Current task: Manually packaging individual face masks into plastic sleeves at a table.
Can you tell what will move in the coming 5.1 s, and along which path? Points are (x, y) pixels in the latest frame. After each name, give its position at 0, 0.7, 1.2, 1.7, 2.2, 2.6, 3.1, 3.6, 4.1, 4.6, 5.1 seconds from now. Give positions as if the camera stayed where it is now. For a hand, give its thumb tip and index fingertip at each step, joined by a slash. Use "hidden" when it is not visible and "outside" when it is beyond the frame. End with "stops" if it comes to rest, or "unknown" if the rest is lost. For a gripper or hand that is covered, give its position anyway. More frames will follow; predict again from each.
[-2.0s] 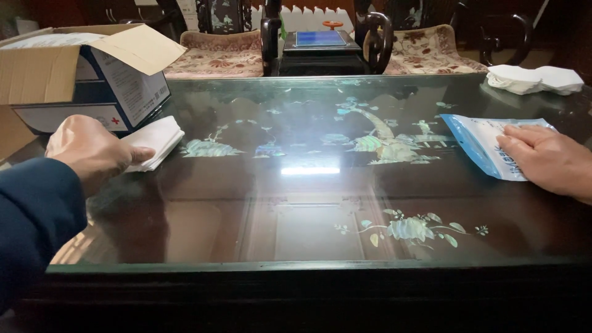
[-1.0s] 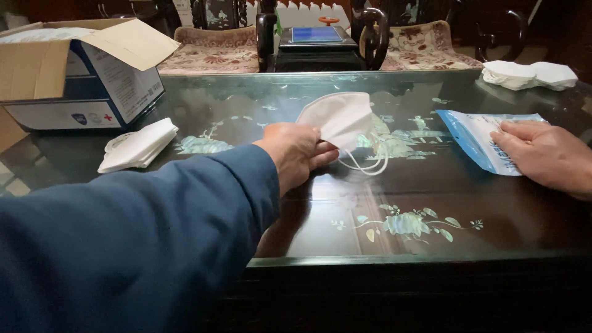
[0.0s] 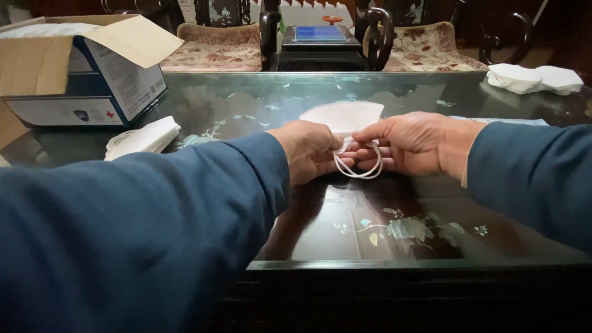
blue and white plastic mask sleeve: (500, 121) (500, 121) (500, 121) (478, 136) (399, 134) (382, 167) (392, 161) (394, 164) (396, 159) (394, 169) (459, 155)
white folded face mask: (342, 118) (349, 124) (342, 142) (345, 144) (373, 152) (356, 159) hidden hidden hidden hidden hidden
left hand: (340, 137)/(341, 144) (330, 137)/(334, 138) (331, 123)/(331, 137) (335, 136)/(339, 134) (361, 146)/(365, 142) (358, 130)/(374, 133) (385, 124)/(373, 144) (358, 134)/(360, 150) (334, 134)/(344, 141) (355, 163)/(347, 155) (296, 150)/(306, 152)
right hand: (348, 137)/(352, 142) (369, 120)/(356, 135) (395, 115)/(408, 110) (481, 143)/(486, 159) (399, 136)/(403, 155) (385, 128)/(402, 157) (400, 133)/(387, 126) (395, 129)/(390, 123) (391, 128)/(387, 119) (376, 146)/(374, 134) (475, 149)/(481, 158)

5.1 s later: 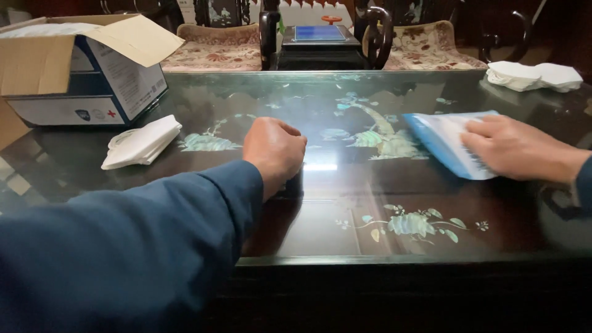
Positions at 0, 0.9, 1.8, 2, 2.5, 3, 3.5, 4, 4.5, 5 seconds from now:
blue and white plastic mask sleeve: (458, 143) (491, 134) (491, 134) (491, 134) (491, 134) (491, 134) (491, 134) (491, 134) (491, 134) (475, 121)
white folded face mask: hidden (152, 134) (175, 71) (324, 105) (341, 106) (334, 112) (332, 111) (349, 118) (341, 135) (344, 134)
left hand: (297, 144)/(307, 147) (153, 147)/(112, 158) (147, 87)/(155, 85) (299, 95)/(282, 102) (315, 118)/(311, 126) (339, 121)/(339, 131) (329, 134)/(338, 139) (325, 130)/(333, 133) (325, 121)/(330, 130) (329, 127)/(330, 123)
right hand: (474, 144)/(480, 153) (498, 132)/(502, 127) (497, 134)/(503, 128) (496, 133)/(500, 128) (459, 78)/(468, 78) (338, 127)/(345, 133) (337, 131)/(343, 134) (356, 111)/(351, 122) (389, 109)/(402, 98) (479, 132)/(484, 149)

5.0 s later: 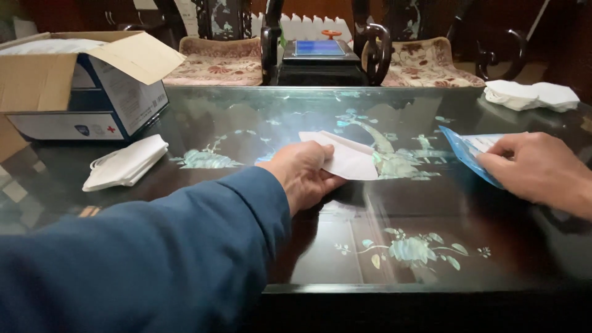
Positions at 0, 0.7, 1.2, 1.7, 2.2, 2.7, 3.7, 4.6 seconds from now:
blue and white plastic mask sleeve: (479, 153) (368, 171) (370, 181) (382, 188) (399, 190) (392, 190) (369, 192) (359, 161)
white folded face mask: (344, 155) (360, 161) hidden hidden hidden hidden hidden hidden
left hand: (329, 148)/(330, 144) (354, 162)/(361, 153) (379, 139)/(369, 157) (365, 167)/(359, 161) (361, 177)/(363, 179) (357, 179)/(354, 181) (294, 148)/(305, 158) (302, 151)/(297, 152)
right hand: (481, 156)/(486, 172) (374, 154)/(381, 173) (379, 144)/(384, 135) (388, 140)/(391, 133) (384, 140)/(383, 133) (381, 143)/(380, 135) (372, 159)/(381, 169) (369, 155)/(370, 147)

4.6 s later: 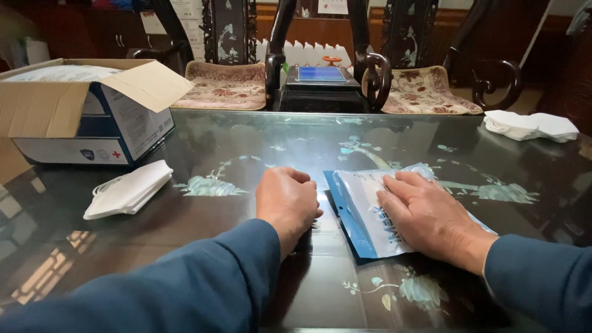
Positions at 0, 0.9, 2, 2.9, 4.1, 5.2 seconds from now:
blue and white plastic mask sleeve: (381, 211) (504, 198) (505, 203) (505, 203) (505, 203) (404, 193)
white folded face mask: hidden (130, 187) (226, 136) (348, 175) (350, 189) (377, 194)
left hand: (312, 184)/(306, 185) (307, 183)/(311, 182) (209, 142)/(209, 149) (340, 179)/(343, 183) (338, 186)/(338, 180) (362, 187)/(364, 180)
right hand: (378, 190)/(378, 179) (507, 186)/(516, 206) (510, 176)/(540, 159) (351, 184)/(353, 183) (479, 176)/(503, 165) (396, 181)/(399, 197)

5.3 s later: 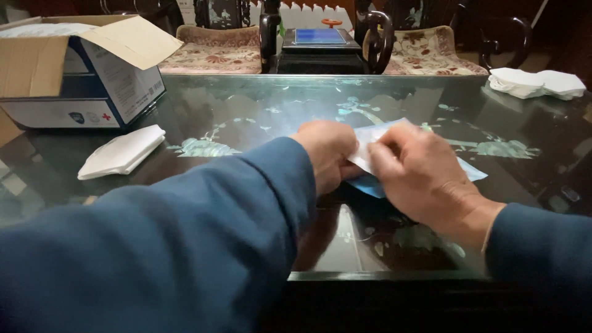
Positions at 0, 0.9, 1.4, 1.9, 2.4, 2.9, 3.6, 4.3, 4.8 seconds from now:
blue and white plastic mask sleeve: (393, 143) (396, 164) (390, 167) (445, 154) (535, 151) (530, 139) stops
white folded face mask: hidden hidden hidden (121, 148) (121, 148) (132, 144) (133, 142) (320, 106) (334, 117)
left hand: (349, 146)/(354, 134) (368, 163)/(364, 155) (357, 147)/(352, 149) (308, 146)/(310, 143) (281, 130)/(281, 130) (137, 160)/(86, 174) (137, 162)/(89, 168) (297, 110)/(290, 122) (311, 129)/(311, 133)
right hand: (378, 139)/(386, 161) (391, 133)/(383, 125) (383, 147)/(374, 134) (440, 144)/(445, 166) (521, 146)/(520, 138) (522, 139)/(525, 134) (523, 140)/(527, 134) (517, 142)/(527, 133) (360, 105)/(344, 117)

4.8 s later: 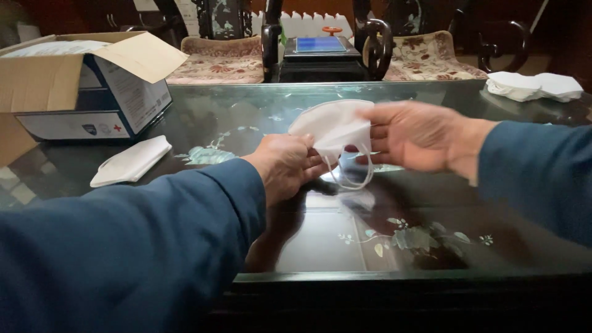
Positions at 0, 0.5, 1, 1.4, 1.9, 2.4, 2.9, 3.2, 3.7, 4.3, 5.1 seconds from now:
blue and white plastic mask sleeve: (504, 145) (504, 145) (504, 145) (504, 145) (504, 145) (423, 153) (356, 168) (363, 180) (386, 172) (380, 171) (432, 157)
white folded face mask: (333, 125) (332, 125) (336, 131) (334, 146) (337, 152) (348, 146) (353, 156) (345, 165) hidden hidden hidden
left hand: (311, 136)/(312, 140) (327, 143)/(329, 151) (322, 137)/(328, 144) (301, 99)/(316, 134) (328, 147)/(331, 142) (336, 142)/(341, 136) (347, 143)/(335, 147) (336, 134)/(338, 148) (399, 140)/(381, 150) (366, 181)/(369, 172) (313, 153)/(312, 149)
right hand: (357, 113)/(343, 124) (341, 148)/(346, 149) (347, 137)/(343, 141) (348, 142)/(356, 138) (477, 144)/(512, 130) (435, 147)/(439, 158) (369, 143)/(373, 154) (381, 133)/(380, 142) (395, 134)/(382, 128) (384, 139)/(384, 128) (448, 146)/(449, 143)

